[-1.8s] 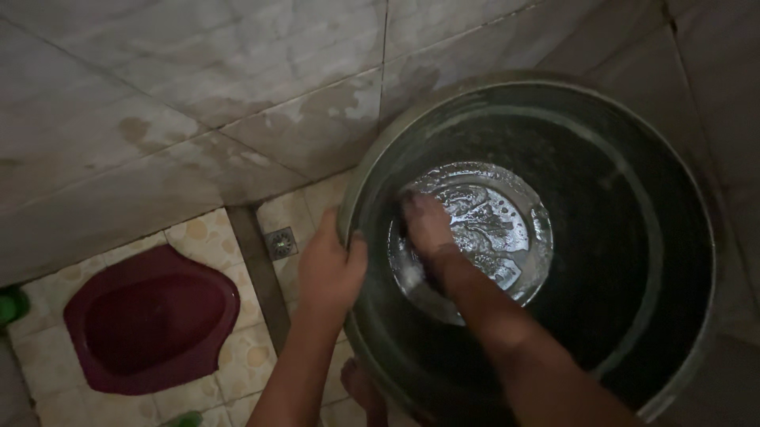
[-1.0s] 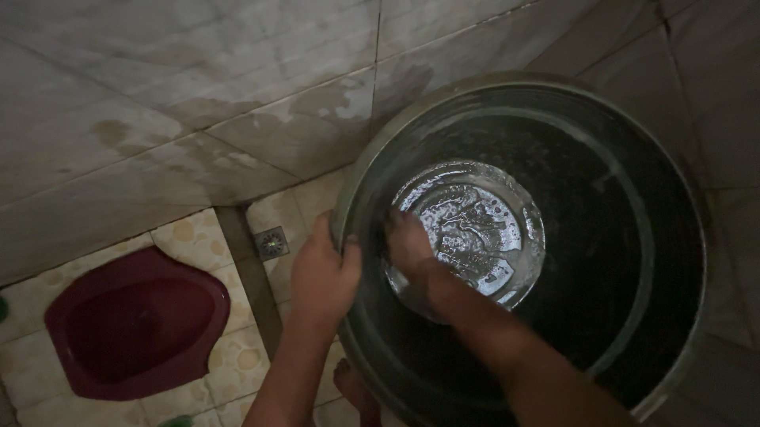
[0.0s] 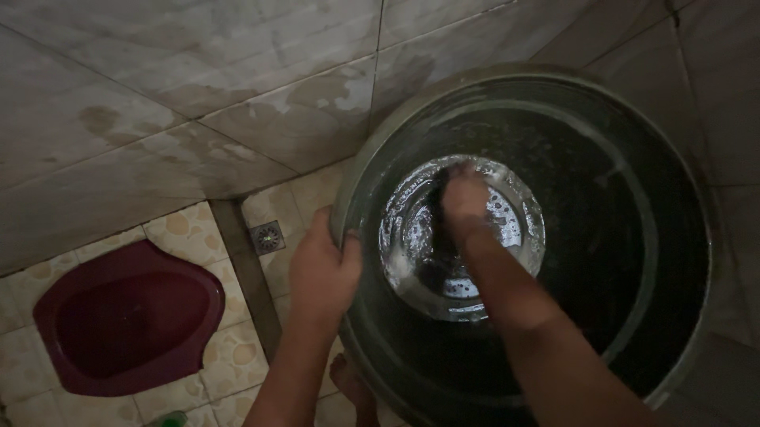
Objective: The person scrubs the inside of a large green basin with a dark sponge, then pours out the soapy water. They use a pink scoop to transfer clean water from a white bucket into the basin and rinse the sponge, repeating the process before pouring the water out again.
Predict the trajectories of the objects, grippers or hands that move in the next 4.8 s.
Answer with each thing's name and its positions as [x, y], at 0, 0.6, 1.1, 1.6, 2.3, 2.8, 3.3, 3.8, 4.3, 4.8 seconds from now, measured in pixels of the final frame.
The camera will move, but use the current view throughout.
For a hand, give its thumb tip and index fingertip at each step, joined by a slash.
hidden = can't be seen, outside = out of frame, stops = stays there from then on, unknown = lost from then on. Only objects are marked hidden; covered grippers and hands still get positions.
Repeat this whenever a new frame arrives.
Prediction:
large green basin: [522, 246] [524, 248] [528, 244] [524, 247] [519, 267] [521, 269] [512, 266] [516, 264] [515, 268] [516, 271]
dark scrubbing sponge: [449, 186] [393, 248] [391, 214] [406, 191] [408, 312] [374, 218] [407, 381] [348, 245] [375, 386] [406, 384]
left hand: [353, 232]/[339, 209] [354, 233]/[339, 210] [356, 233]/[344, 210] [353, 237]/[335, 209] [350, 227]/[341, 219] [350, 229]/[340, 220] [352, 228]/[351, 219] [329, 223]/[336, 211] [331, 226]/[338, 216] [337, 226]/[333, 212]
right hand: [456, 185]/[462, 165] [397, 262]/[395, 242] [402, 218]/[395, 202] [413, 190]/[412, 179] [397, 309]/[394, 295] [388, 200]/[371, 193] [421, 424]/[409, 383] [345, 273]/[354, 229] outside/[374, 371] [396, 426]/[403, 372]

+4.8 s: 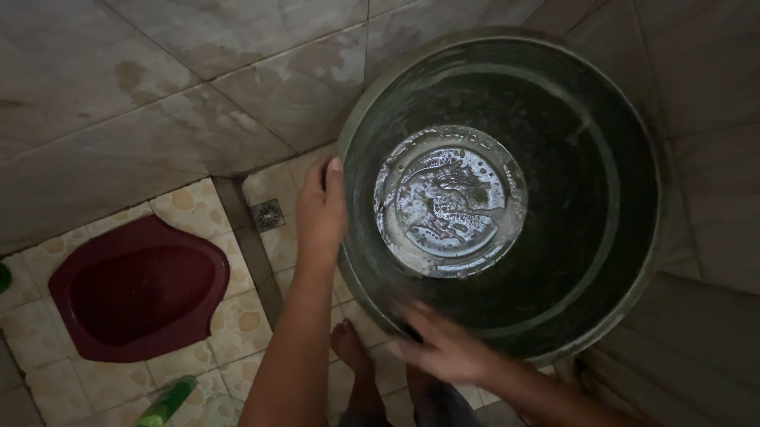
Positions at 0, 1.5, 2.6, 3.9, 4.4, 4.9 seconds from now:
large green basin: [499, 198] [495, 207] [481, 199] [480, 192] stops
dark scrubbing sponge: [403, 313] [441, 330] [475, 298] [395, 220] [451, 159] [380, 232]
left hand: [333, 162]/[330, 155] [357, 205]/[314, 180] [327, 217]/[305, 200] [327, 210]/[309, 190] stops
right hand: [395, 345]/[400, 306] [453, 367]/[442, 328] [457, 306]/[458, 298] [404, 218]/[402, 218] [451, 159]/[456, 141] [383, 240]/[376, 230]

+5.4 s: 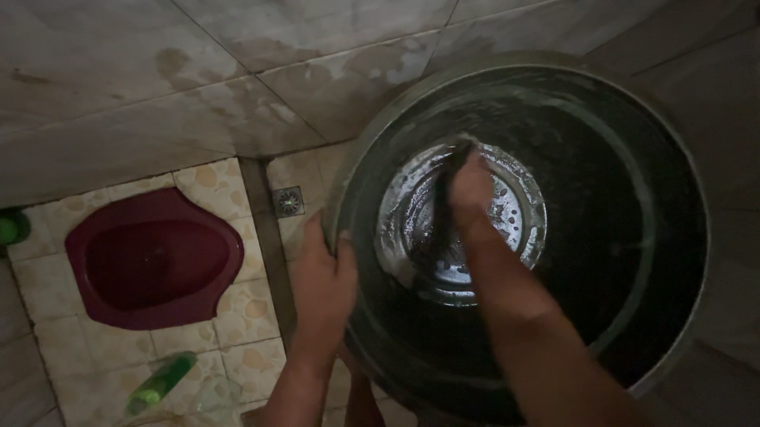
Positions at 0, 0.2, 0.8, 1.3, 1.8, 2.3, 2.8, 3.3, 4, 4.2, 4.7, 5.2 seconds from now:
large green basin: [518, 237] [516, 236] [515, 244] [509, 245] [514, 238] [515, 234] [511, 238] [510, 238] [504, 246] [517, 261] [552, 382] outside
dark scrubbing sponge: [458, 159] [469, 158] [404, 271] [418, 292] [379, 213] [447, 310] [373, 208] [436, 343] [462, 379] [481, 393] outside outside
left hand: [343, 234]/[325, 207] [344, 234]/[324, 207] [347, 236]/[325, 212] [344, 232]/[328, 207] [341, 231]/[322, 206] [347, 227]/[327, 204] [348, 230]/[334, 202] [351, 226]/[332, 200] [352, 245]/[336, 219] [363, 249]/[352, 218] [335, 320]/[320, 260] outside/[69, 386]
right hand: [457, 171]/[472, 162] [476, 161]/[483, 149] [403, 283]/[392, 272] [417, 290]/[412, 284] [376, 205]/[381, 202] [440, 311]/[432, 303] [385, 188]/[359, 187] [422, 356]/[423, 342] [469, 407]/[461, 389] [488, 426]/[480, 406] outside outside

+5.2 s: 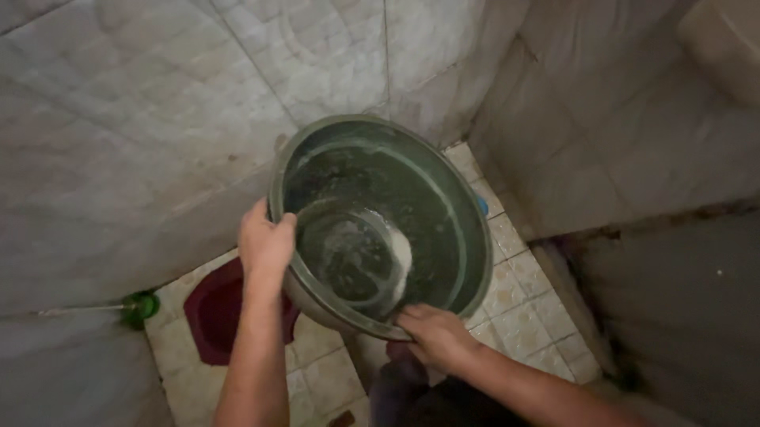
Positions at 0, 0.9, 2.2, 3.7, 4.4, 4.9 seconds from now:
large green basin: [380, 228] [281, 281] [251, 286] [228, 271] [205, 271] [193, 268]
dark scrubbing sponge: [400, 313] [330, 350] hidden hidden hidden hidden
left hand: [289, 215]/[276, 198] [229, 264]/[217, 264] [264, 244]/[256, 233] [290, 223]/[278, 208] [291, 220]/[277, 205] [287, 216]/[275, 201]
right hand: [407, 344]/[398, 326] [344, 369]/[328, 349] [327, 382]/[311, 359] [306, 385]/[299, 363] [293, 395]/[285, 376] [273, 397]/[268, 382]

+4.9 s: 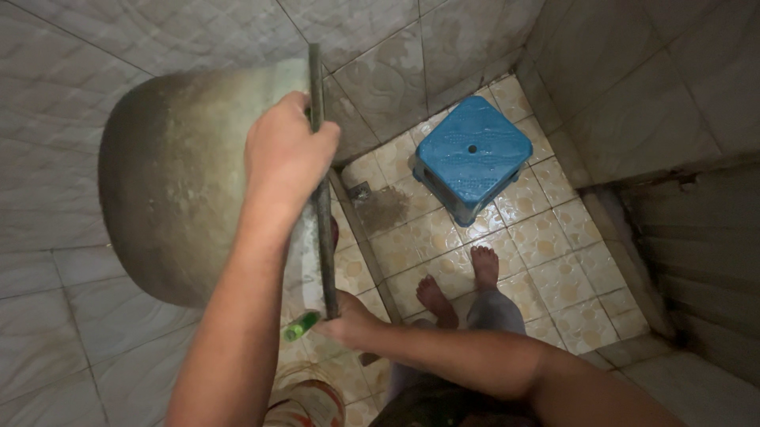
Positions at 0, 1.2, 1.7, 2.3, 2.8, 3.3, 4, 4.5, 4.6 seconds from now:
large green basin: [220, 186] [221, 185] [311, 179] [385, 161] [425, 134] [465, 127] [490, 130] [487, 145] [485, 145]
dark scrubbing sponge: hidden hidden [345, 287] [421, 253] [550, 229] [572, 217] [595, 206] [587, 219] [587, 217]
left hand: [325, 125]/[309, 106] [293, 123]/[273, 98] [222, 136]/[219, 117] [264, 147]/[266, 131] [316, 156]/[311, 136] [350, 157]/[347, 142] [395, 183]/[383, 178] [403, 204]/[387, 203] [402, 206]/[390, 202]
right hand: [311, 325]/[305, 310] [312, 327]/[306, 298] [347, 312]/[337, 286] [433, 248]/[427, 246] [559, 198]/[561, 225] [578, 195]/[569, 205] [603, 180]/[611, 181] [592, 194]/[599, 190] [592, 192]/[603, 194]

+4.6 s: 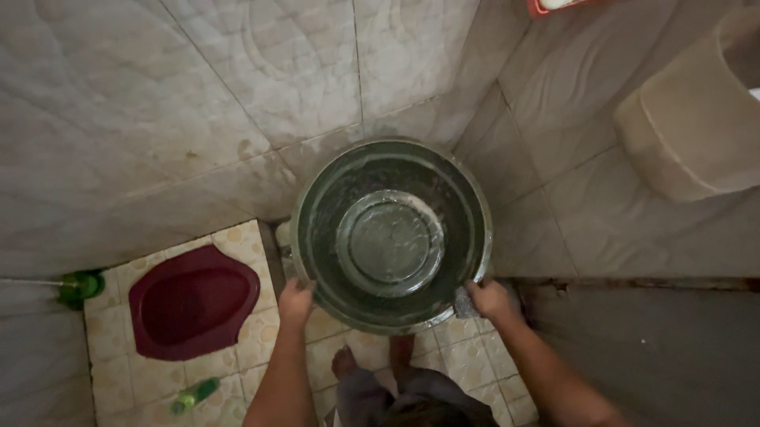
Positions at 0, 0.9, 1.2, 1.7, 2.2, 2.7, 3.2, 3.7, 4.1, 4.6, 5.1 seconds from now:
large green basin: [391, 236] [371, 235] [371, 235] [371, 235] hidden hidden hidden hidden hidden hidden hidden
dark scrubbing sponge: [465, 302] [394, 270] [289, 343] outside outside outside outside outside outside outside outside
left hand: [315, 281]/[306, 277] [319, 281]/[318, 272] [268, 342]/[278, 341] outside outside outside outside outside outside outside outside
right hand: [468, 282]/[478, 285] [401, 247]/[391, 253] [286, 323]/[287, 328] outside outside outside unknown

